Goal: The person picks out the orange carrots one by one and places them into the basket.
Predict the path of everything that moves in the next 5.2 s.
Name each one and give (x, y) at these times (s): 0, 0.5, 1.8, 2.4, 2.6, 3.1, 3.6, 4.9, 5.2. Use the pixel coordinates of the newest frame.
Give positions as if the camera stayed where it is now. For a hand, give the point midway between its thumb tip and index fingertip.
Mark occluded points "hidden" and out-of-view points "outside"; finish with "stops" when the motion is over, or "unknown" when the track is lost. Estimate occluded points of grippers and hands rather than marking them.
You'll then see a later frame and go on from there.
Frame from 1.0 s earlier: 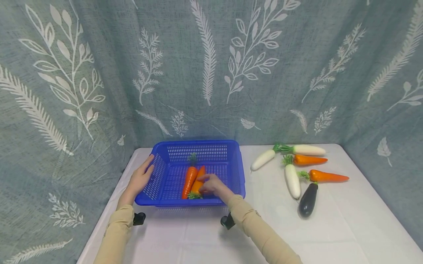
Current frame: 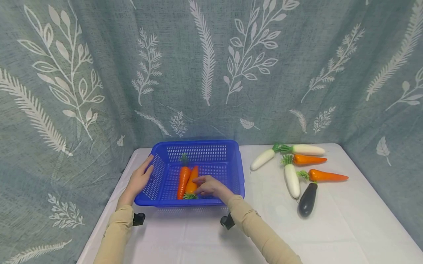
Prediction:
right hand: (186, 186) (187, 185) (190, 182) (192, 175) (193, 173) (197, 171) (204, 168) (232, 162) (242, 161)

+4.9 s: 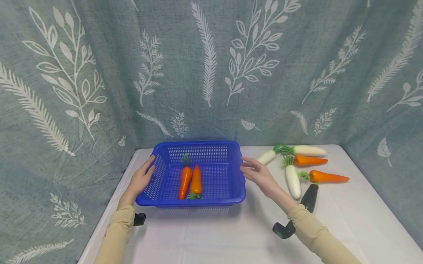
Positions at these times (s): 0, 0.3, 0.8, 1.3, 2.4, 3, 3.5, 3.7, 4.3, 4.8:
right hand: (233, 162) (243, 162) (263, 160) (290, 162) (317, 172) stops

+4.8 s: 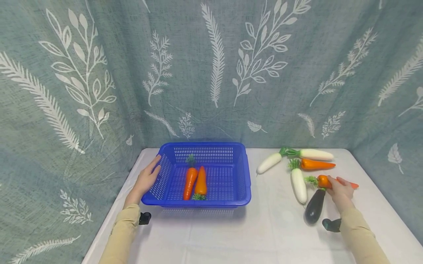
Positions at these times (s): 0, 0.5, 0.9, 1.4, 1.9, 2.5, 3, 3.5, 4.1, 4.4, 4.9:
orange carrot: (336, 183) (335, 181) (333, 178) (330, 174) (328, 170) (323, 170) (314, 170) (307, 169) (297, 168) (291, 167) (281, 166)
right hand: (323, 176) (323, 174) (321, 172) (317, 167) (316, 165) (309, 163) (300, 164) (294, 163) (285, 162) (281, 161) (271, 160)

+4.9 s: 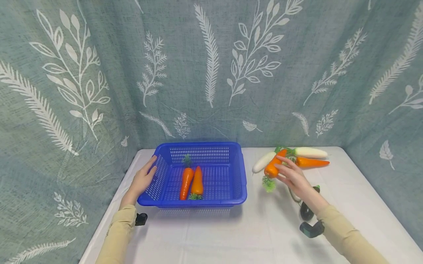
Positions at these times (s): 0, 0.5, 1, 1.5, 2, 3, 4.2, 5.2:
orange carrot: (276, 164) (265, 163) (253, 163) (242, 165) (234, 165) (219, 165) (209, 175) (207, 182)
right hand: (266, 159) (255, 160) (244, 161) (234, 161) (227, 162) (210, 163) (199, 174) (198, 182)

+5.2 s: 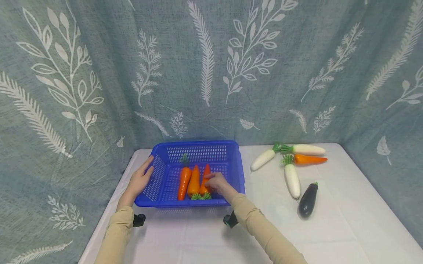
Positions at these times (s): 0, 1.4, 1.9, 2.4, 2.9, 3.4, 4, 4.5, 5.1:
right hand: (196, 181) (196, 179) (197, 177) (200, 174) (200, 169) (211, 166) (236, 158) (262, 155) (290, 156)

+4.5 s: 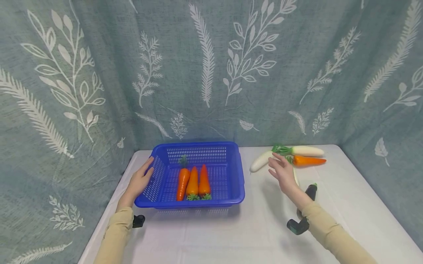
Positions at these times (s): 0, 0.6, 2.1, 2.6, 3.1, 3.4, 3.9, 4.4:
right hand: (262, 155) (289, 156) stops

